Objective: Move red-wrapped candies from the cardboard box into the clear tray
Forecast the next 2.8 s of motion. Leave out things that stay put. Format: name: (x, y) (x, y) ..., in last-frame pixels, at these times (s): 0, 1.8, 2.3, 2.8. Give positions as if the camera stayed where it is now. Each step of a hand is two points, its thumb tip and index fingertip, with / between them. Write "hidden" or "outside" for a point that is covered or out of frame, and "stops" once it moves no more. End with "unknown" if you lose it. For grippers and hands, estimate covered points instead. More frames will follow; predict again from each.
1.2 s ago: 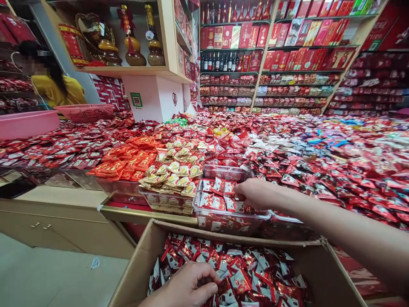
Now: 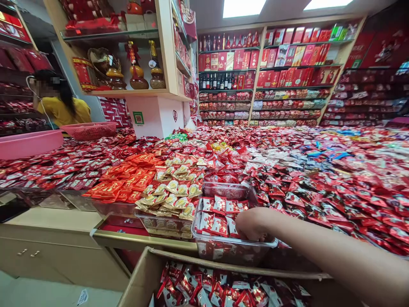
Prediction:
right hand: (259, 254)/(258, 251) (245, 246)/(241, 246) outside outside/(232, 301)

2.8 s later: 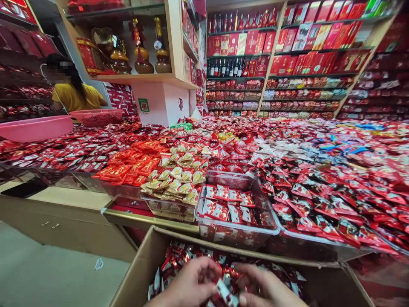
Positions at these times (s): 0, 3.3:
left hand: (219, 291)/(221, 274) (235, 221)/(231, 228)

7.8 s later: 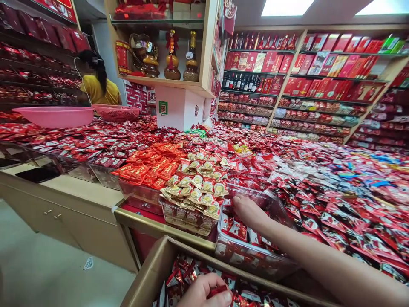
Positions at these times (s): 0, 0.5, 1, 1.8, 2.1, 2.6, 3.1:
red and white wrapped candy: (256, 227) (242, 209) hidden hidden hidden hidden hidden
red and white wrapped candy: (219, 292) (228, 291) (237, 289) (238, 300) (273, 197) hidden hidden
left hand: (233, 296)/(230, 301) (230, 291)/(232, 283) (235, 282)/(240, 291) (226, 276)/(232, 266) (228, 283)/(233, 281) outside/(239, 302) outside
right hand: (233, 205)/(234, 207) (236, 209)/(237, 211) (245, 295)/outside outside (277, 222)/(274, 226) (255, 219)/(259, 217) (245, 230)/(246, 228)

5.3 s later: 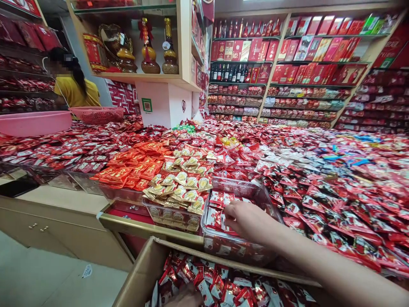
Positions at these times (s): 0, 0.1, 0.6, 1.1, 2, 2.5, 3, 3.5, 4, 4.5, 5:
red and white wrapped candy: hidden hidden hidden hidden (222, 299) outside (267, 218) (259, 209) (268, 269) outside outside
right hand: (230, 222)/(231, 226) (231, 268)/(230, 271) unknown

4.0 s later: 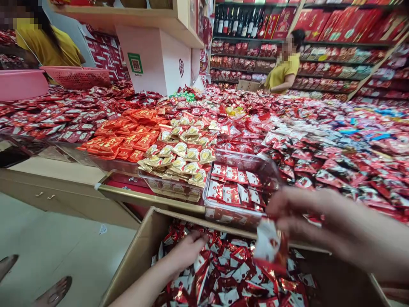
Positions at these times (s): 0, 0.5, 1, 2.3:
red and white wrapped candy: (270, 245) (220, 282) (224, 279) (227, 177)
left hand: (208, 242)/(211, 248) (214, 247)/(212, 247) (219, 285)/(217, 276) (212, 251)/(214, 240)
right hand: (271, 205)/(265, 204) (223, 284)/(222, 274) (230, 281)/(235, 282) (229, 185)/(230, 189)

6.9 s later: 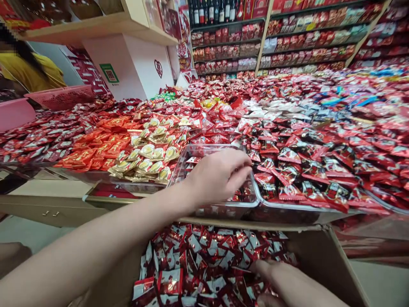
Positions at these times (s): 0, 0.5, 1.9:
left hand: (247, 174)/(251, 172) (227, 242)/(230, 232) (172, 241)/(181, 224)
right hand: (261, 299)/(257, 288) (265, 282)/(263, 278) (207, 168)/(206, 167)

